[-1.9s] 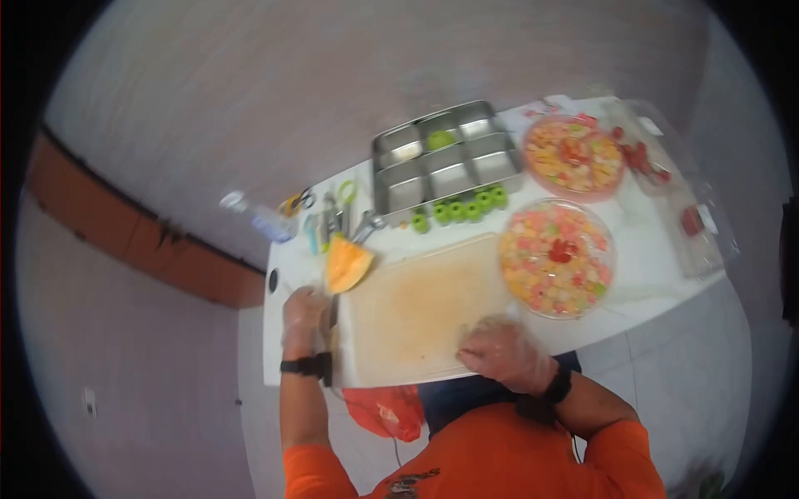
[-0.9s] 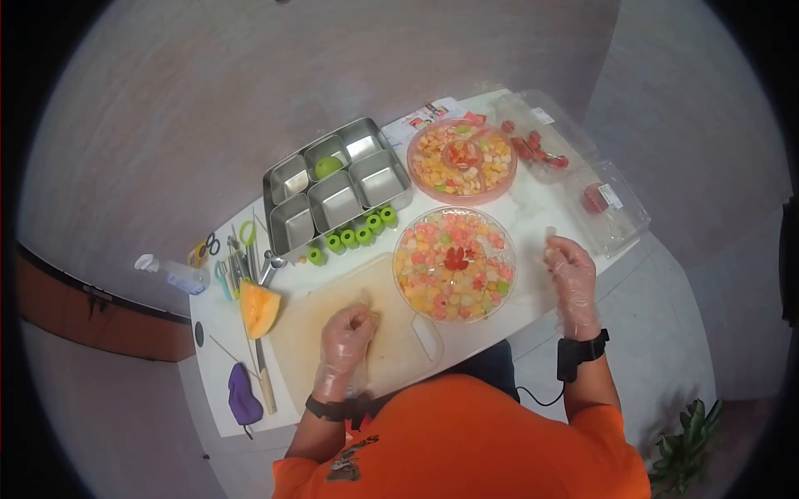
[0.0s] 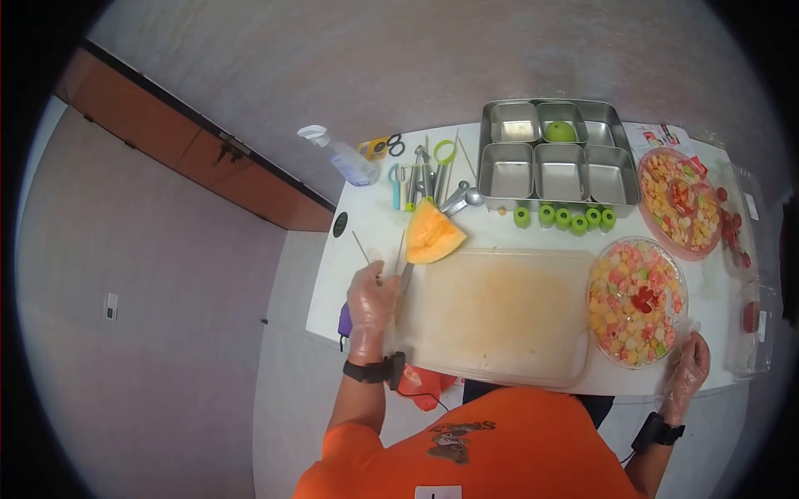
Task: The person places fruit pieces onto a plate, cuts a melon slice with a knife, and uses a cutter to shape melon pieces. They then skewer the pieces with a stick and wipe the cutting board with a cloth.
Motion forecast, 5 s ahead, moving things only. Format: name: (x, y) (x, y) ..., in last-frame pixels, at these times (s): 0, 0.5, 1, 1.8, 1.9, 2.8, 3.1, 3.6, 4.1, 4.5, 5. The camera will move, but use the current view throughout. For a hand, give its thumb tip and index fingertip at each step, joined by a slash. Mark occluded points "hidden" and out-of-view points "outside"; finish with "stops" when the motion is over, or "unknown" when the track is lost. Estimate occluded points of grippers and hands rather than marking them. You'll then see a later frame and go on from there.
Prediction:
orange melon wedge: (432, 235) (432, 235) (432, 235) (462, 238) (471, 241) (507, 281) stops
left hand: (394, 276)/(380, 266) (388, 263)/(375, 252) (412, 220)/(413, 215) (456, 233)/(459, 209) (459, 239)/(461, 215) (479, 276)/(479, 251) (377, 255)/(367, 239) (435, 234)/(428, 217) (451, 181)/(440, 161) (392, 294)/(385, 289) (391, 307)/(391, 296)
right hand: (691, 339)/(691, 334) (693, 343)/(693, 339) (685, 341)/(686, 335) (683, 347)/(684, 342) (681, 346)/(682, 342) (683, 351)/(684, 344) (688, 350)/(688, 343) (690, 344)/(689, 340) (685, 348)/(685, 344) (691, 350)/(690, 345) (701, 368)/(702, 359)

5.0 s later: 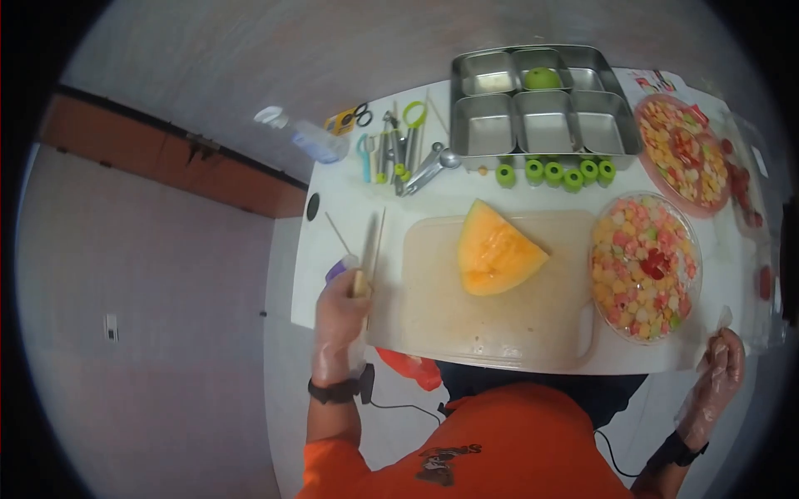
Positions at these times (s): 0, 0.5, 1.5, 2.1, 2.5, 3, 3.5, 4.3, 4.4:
orange melon wedge: (497, 252) (497, 252) (510, 280) (515, 301) (518, 297) stops
knife with pale wooden handle: (365, 266) (520, 272) (559, 289) (568, 316) (570, 309) (559, 300) stops
left hand: (366, 293)/(367, 281) (517, 317)/(513, 290) (499, 276)/(506, 244) (505, 294)/(506, 271) (502, 278)/(502, 268) stops
right hand: (720, 343)/(721, 333) (537, 330)/(546, 289) (578, 337)/(586, 311) (585, 368)/(591, 347) (583, 359)/(591, 330) (581, 345)/(583, 321) (576, 353)/(581, 322) (580, 343)/(583, 316) (581, 348)/(582, 314)

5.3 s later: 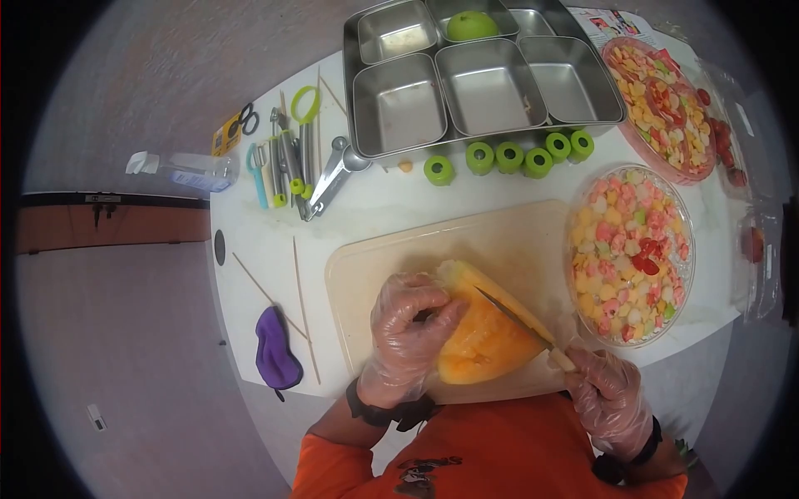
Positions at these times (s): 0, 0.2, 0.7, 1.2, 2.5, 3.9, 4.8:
orange melon wedge: (487, 328) (480, 325) (494, 318) (460, 310) (472, 336) stops
knife with pale wooden handle: (542, 339) (556, 356) (550, 326) (548, 320) (516, 354) (517, 362) (520, 363)
left hand: (462, 303)/(440, 300) (451, 306)/(436, 293) (481, 350)/(478, 290) (451, 340)/(447, 281) (465, 367)/(461, 382) (478, 360)/(473, 379) (476, 361)/(468, 381)
right hand: (572, 380)/(573, 349) (571, 390)/(569, 365) (569, 369)/(559, 349) (572, 372)/(562, 344) (556, 391)/(548, 364) (565, 396)/(550, 371) (565, 397)/(549, 372)

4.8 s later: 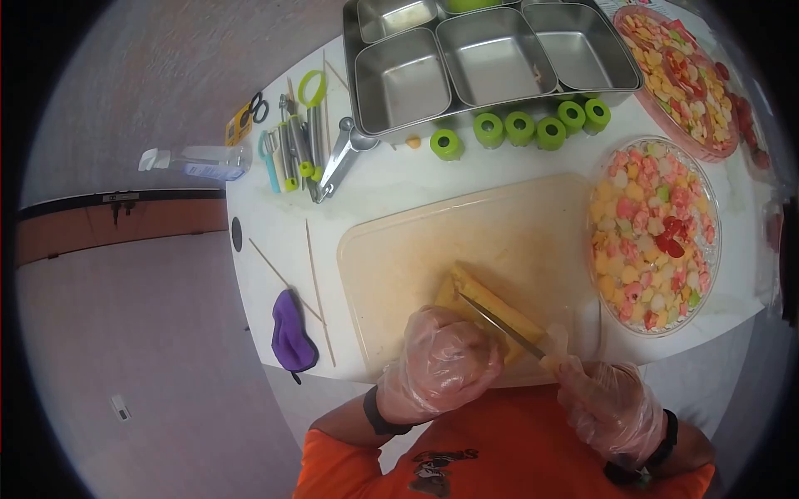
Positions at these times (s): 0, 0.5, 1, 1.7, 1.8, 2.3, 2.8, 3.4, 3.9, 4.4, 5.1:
knife with pale wooden handle: (533, 349) (531, 347) (531, 352) (533, 350) (534, 349) (534, 347) (547, 359) (564, 368) (575, 372) (583, 374) (589, 375)
right hand: (581, 388)/(563, 360) (581, 387)/(563, 359) (566, 396)/(559, 368) (580, 390)/(563, 360) (582, 388)/(563, 358) (568, 386)/(560, 358) (582, 401)/(577, 370) (609, 406)/(594, 381) (615, 409)/(604, 381) (618, 411)/(610, 384) (623, 414)/(614, 387)

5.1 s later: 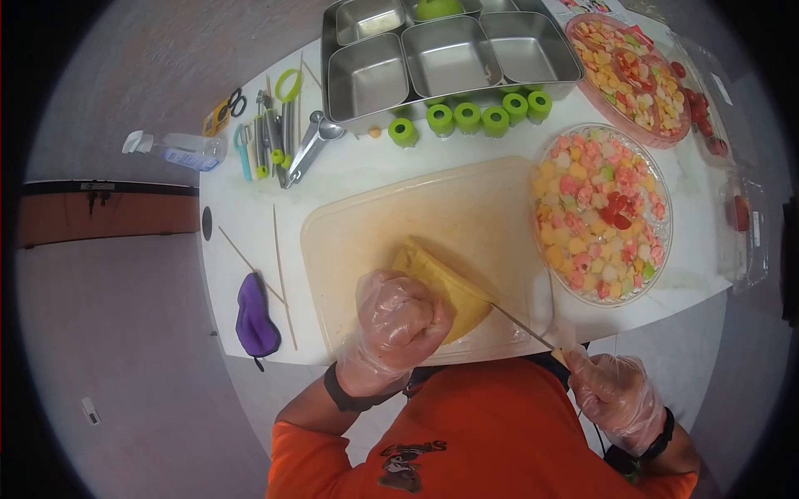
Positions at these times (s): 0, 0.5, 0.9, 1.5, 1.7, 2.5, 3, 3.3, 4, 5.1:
knife with pale wooden handle: (546, 343) (548, 346) (542, 354) (545, 348) (540, 344) (521, 332) (516, 321) (506, 312) (491, 296) (485, 288)
right hand: (586, 382)/(572, 351) (585, 378)/(572, 352) (578, 393)/(568, 364) (575, 389)/(572, 356) (570, 382)/(566, 350) (557, 370)/(549, 341) (553, 356)/(542, 331) (544, 345)/(529, 323) (544, 332)/(523, 312) (530, 320)/(513, 293)

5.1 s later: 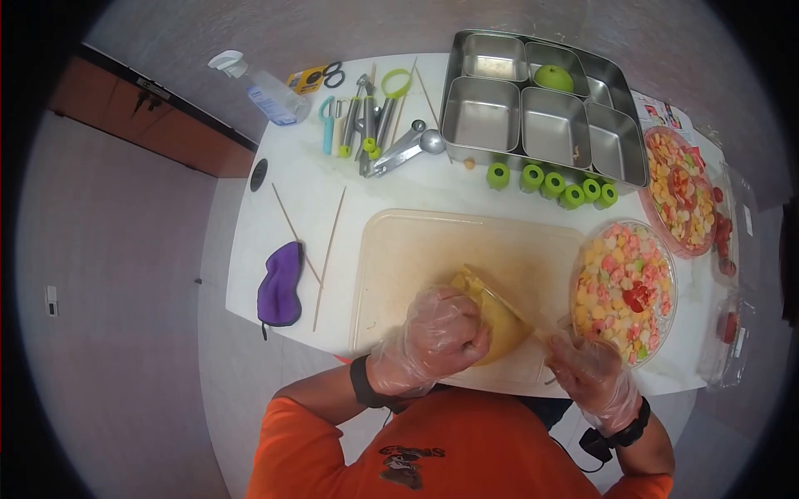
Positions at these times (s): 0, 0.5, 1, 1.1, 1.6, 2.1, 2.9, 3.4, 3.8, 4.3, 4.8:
orange melon wedge: (492, 317) (493, 319) (501, 341) stops
knife with pale wooden handle: (529, 327) (528, 315) (534, 353) (534, 355) (532, 352) (533, 349) (531, 348) (529, 343) stops
left hand: (481, 324)/(473, 330) (483, 324)/(473, 334) (490, 370)/(495, 348) (487, 386)/(504, 348) (474, 389)/(507, 346) (473, 388)/(504, 349) (472, 389)/(498, 348) (474, 388)/(500, 348) (472, 389)/(497, 347) (472, 387)/(499, 347) (480, 388)/(503, 347)
right hand: (554, 363)/(554, 337) (559, 350)/(556, 324) (557, 389)/(555, 362) (554, 399)/(556, 369) (556, 390)/(554, 366) (564, 386)/(555, 360) (561, 387)/(552, 364) (559, 377)/(549, 350) (561, 376)/(552, 351) (564, 379)/(553, 347) (568, 377)/(550, 345)

